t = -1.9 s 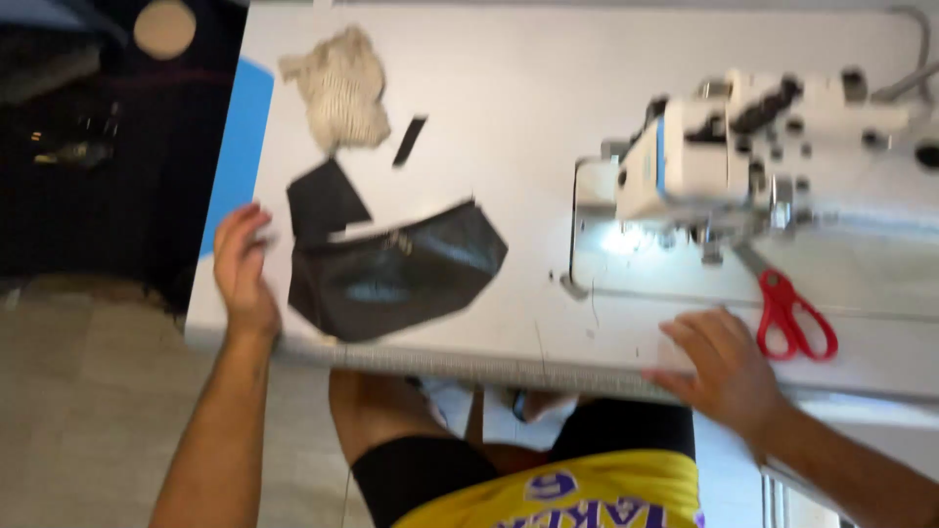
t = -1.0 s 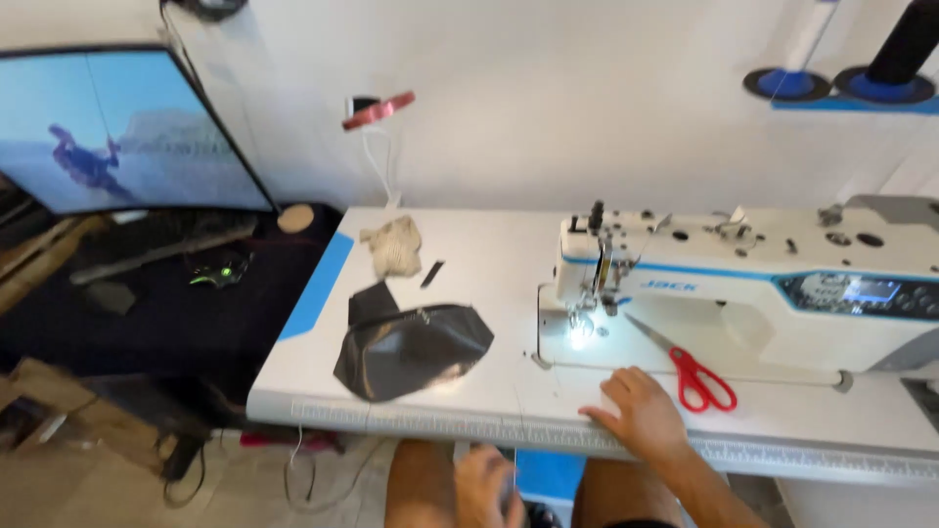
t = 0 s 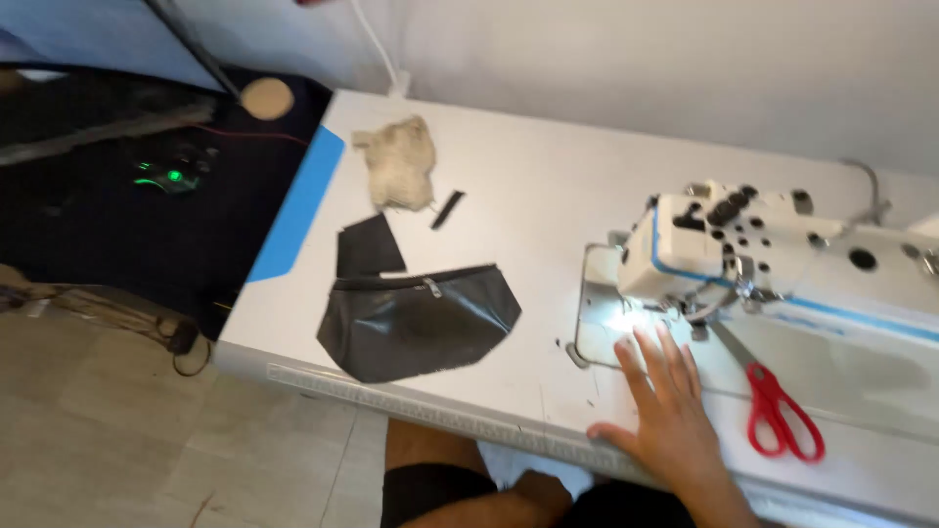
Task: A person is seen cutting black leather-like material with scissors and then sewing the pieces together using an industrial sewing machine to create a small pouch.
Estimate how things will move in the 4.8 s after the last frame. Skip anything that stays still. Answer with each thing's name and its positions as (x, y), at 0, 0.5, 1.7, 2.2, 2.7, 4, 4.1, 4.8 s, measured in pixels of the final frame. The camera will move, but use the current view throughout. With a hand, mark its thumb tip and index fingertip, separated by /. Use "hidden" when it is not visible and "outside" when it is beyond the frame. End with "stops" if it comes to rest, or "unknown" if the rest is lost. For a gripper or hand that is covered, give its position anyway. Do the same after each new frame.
black leather zippered pouch: (418, 323) (418, 323) (418, 323) (469, 355) (494, 371) (514, 368) (514, 369) (564, 363)
black fabric patch: (370, 245) (382, 252) (562, 403) (563, 396) (544, 395) (564, 422) (568, 424) (625, 453)
left hand: (565, 513)/(561, 515) (382, 239)/(379, 218) (485, 287)/(465, 262) (531, 339)/(533, 310) (562, 365)/(568, 336) (587, 309)/(578, 291) (587, 350)/(575, 325) (574, 424)/(578, 410)
right hand: (584, 435)/(616, 342) (582, 423)/(601, 357) (584, 398)/(577, 399) (585, 396)/(579, 395) (573, 402)/(566, 404) (595, 416)/(589, 425) (600, 417)/(594, 423) (649, 445)/(647, 438)

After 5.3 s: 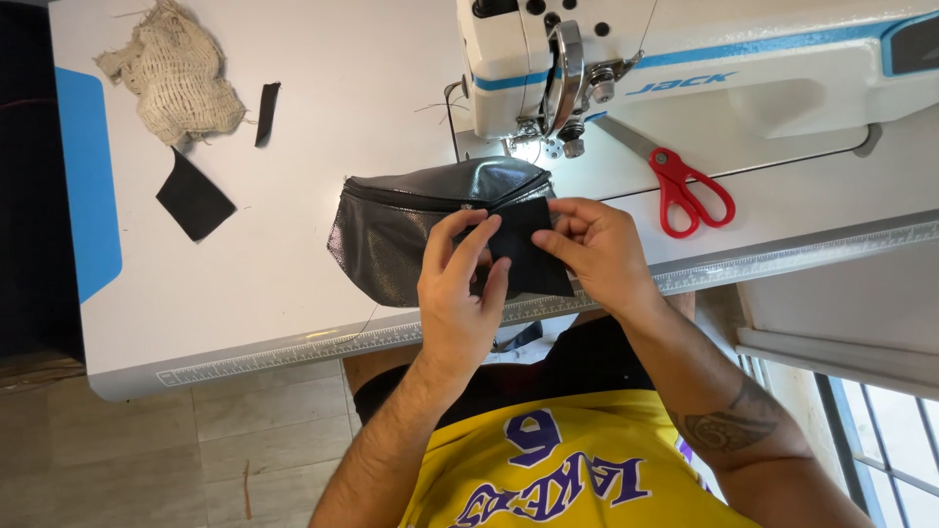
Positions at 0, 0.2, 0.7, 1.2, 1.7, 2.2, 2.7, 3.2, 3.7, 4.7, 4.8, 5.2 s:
black leather zippered pouch: (433, 230) (433, 230) (435, 214) (414, 201) (414, 198) (415, 194) (412, 180) (416, 178) (415, 178) (407, 178) stops
black fabric patch: (528, 246) (516, 227) (520, 214) (498, 198) (499, 192) (502, 190) (500, 185) (511, 185) (508, 179) (502, 180) (505, 182) (509, 189)
left hand: (499, 257)/(496, 221) (496, 234)/(498, 205) (542, 229)/(512, 185) (517, 242)/(490, 187) (516, 246)/(492, 183) (516, 234)/(500, 185) (507, 223)/(502, 176) (504, 216)/(511, 180) (526, 205)/(513, 186) (527, 203)/(510, 175) (527, 206)/(510, 175) (525, 213)/(511, 177)
right hand: (539, 233)/(543, 211) (548, 226)/(557, 201) (530, 247)/(526, 234) (518, 233)/(512, 221) (523, 213)/(513, 201) (523, 212)/(513, 198) (522, 210)/(509, 190) (556, 214)/(549, 200) (542, 232)/(531, 216) (536, 237)/(515, 189) (535, 238)/(514, 188) (526, 233)/(519, 183)

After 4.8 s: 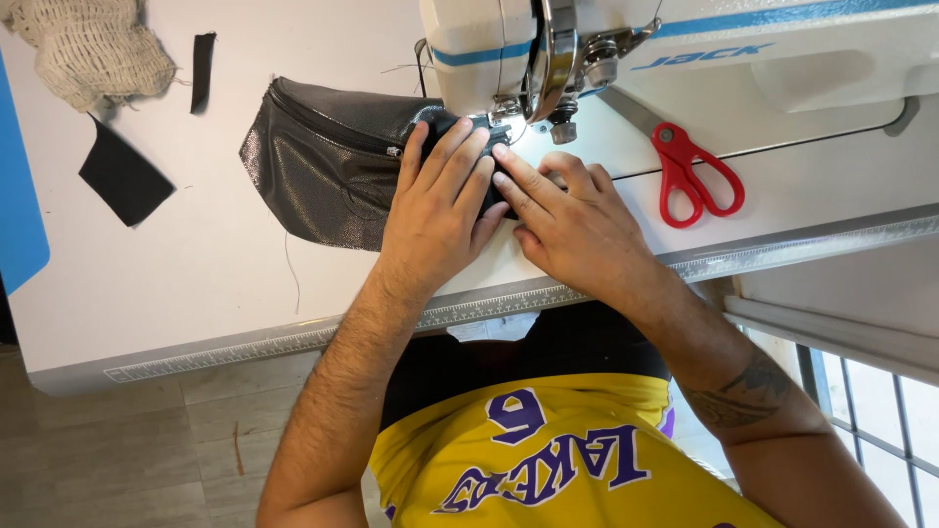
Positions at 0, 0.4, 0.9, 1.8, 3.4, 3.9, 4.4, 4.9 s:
red-handled scissors: (676, 150) (676, 150) (676, 150) (676, 150) (676, 150) (676, 150) (676, 150) (689, 84)
right hand: (519, 226)/(495, 170) (508, 220)/(501, 164) (510, 215)/(504, 162) (512, 218)/(503, 152) unknown

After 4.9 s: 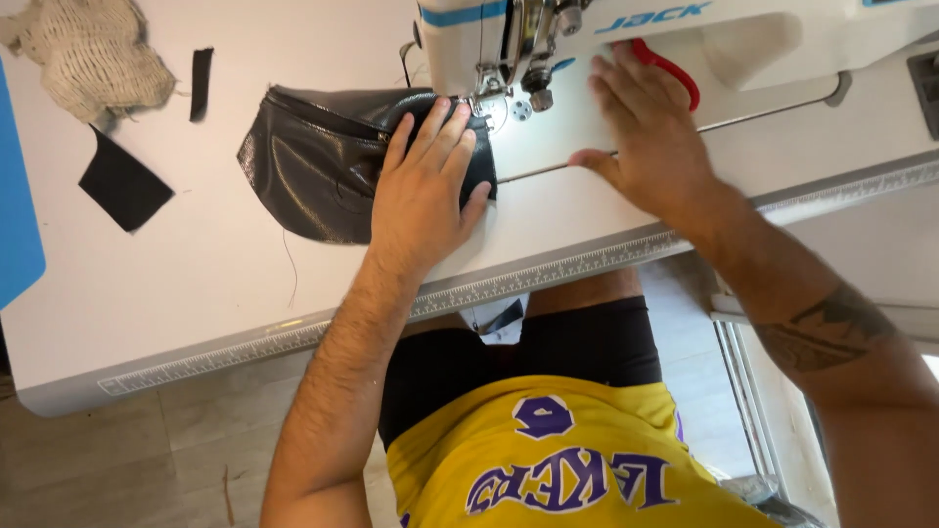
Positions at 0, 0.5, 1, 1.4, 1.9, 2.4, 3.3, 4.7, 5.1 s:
black leather zippered pouch: (361, 164) (363, 155) (361, 152) (361, 153) (362, 155) (362, 150) (361, 147) stops
left hand: (485, 183)/(475, 135) (487, 177)/(472, 128) (485, 175)/(470, 126) (486, 179)/(471, 129) (485, 184)/(473, 135) (485, 179)/(471, 131) (485, 170)/(468, 125) (483, 167)/(468, 121) (484, 164)/(466, 117)
right hand: (568, 156)/(592, 72) (515, 173)/(526, 123) (507, 166)/(524, 115) (509, 167)/(523, 117) (514, 169)/(525, 123) (513, 165)/(523, 120) stops

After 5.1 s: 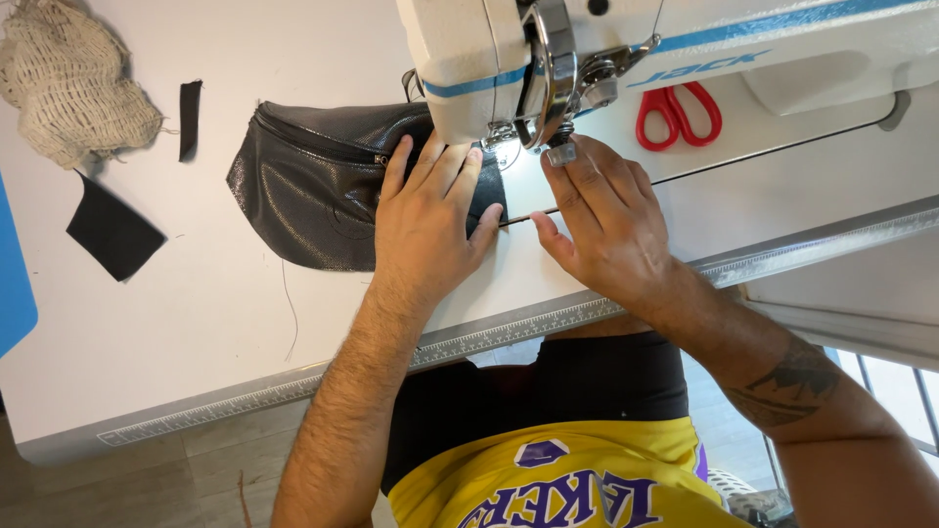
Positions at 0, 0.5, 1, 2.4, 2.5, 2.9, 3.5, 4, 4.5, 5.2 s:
black leather zippered pouch: (361, 183) (362, 185) (361, 182) (347, 151) (350, 152) (350, 155) (355, 158) (355, 163) (356, 166) (353, 155)
black fabric patch: (487, 182) (489, 185) (487, 179) (465, 157) (466, 157) (468, 158) (464, 158) (464, 161) (464, 163) (459, 155)
left hand: (496, 203)/(476, 154) (498, 210)/(480, 160) (496, 204)/(474, 152) (465, 204)/(478, 181) (466, 206)/(479, 182) (469, 207)/(482, 184) (469, 214)/(482, 191) (469, 218)/(483, 195) (471, 218)/(484, 203) (467, 207)/(481, 187)
right hand: (530, 204)/(541, 161) (539, 216)/(538, 181) (533, 232)/(532, 221) (516, 243)/(514, 197) (542, 222)/(546, 172) (535, 207)/(543, 160) (536, 204)/(540, 159) (537, 204)/(540, 159) (541, 211)/(538, 172) (514, 243)/(499, 202)

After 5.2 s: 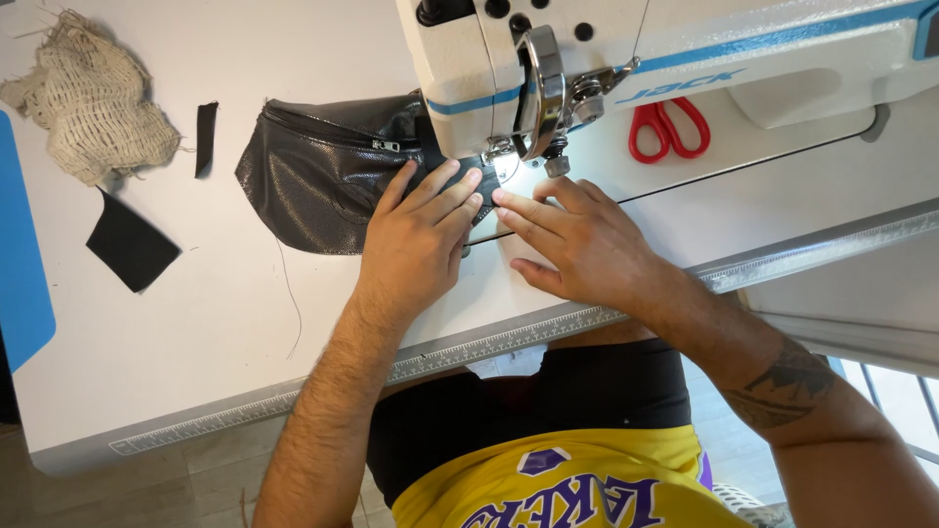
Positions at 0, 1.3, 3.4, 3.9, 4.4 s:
black leather zippered pouch: (359, 172) (340, 136) (322, 391) stops
black fabric patch: (459, 170) (430, 120) (312, 316) (328, 341) (329, 342)
red-handled scissors: (656, 114) (656, 114) (656, 114) (678, 168) (469, 375)
left hand: (467, 219)/(481, 199) (454, 182)/(465, 162) (293, 347)/(292, 331) (297, 366)/(290, 369) (306, 364)/(297, 368)
right hand: (513, 252)/(498, 214) (530, 220)/(536, 177) outside (687, 208)/(677, 139) (483, 408)/(466, 390)

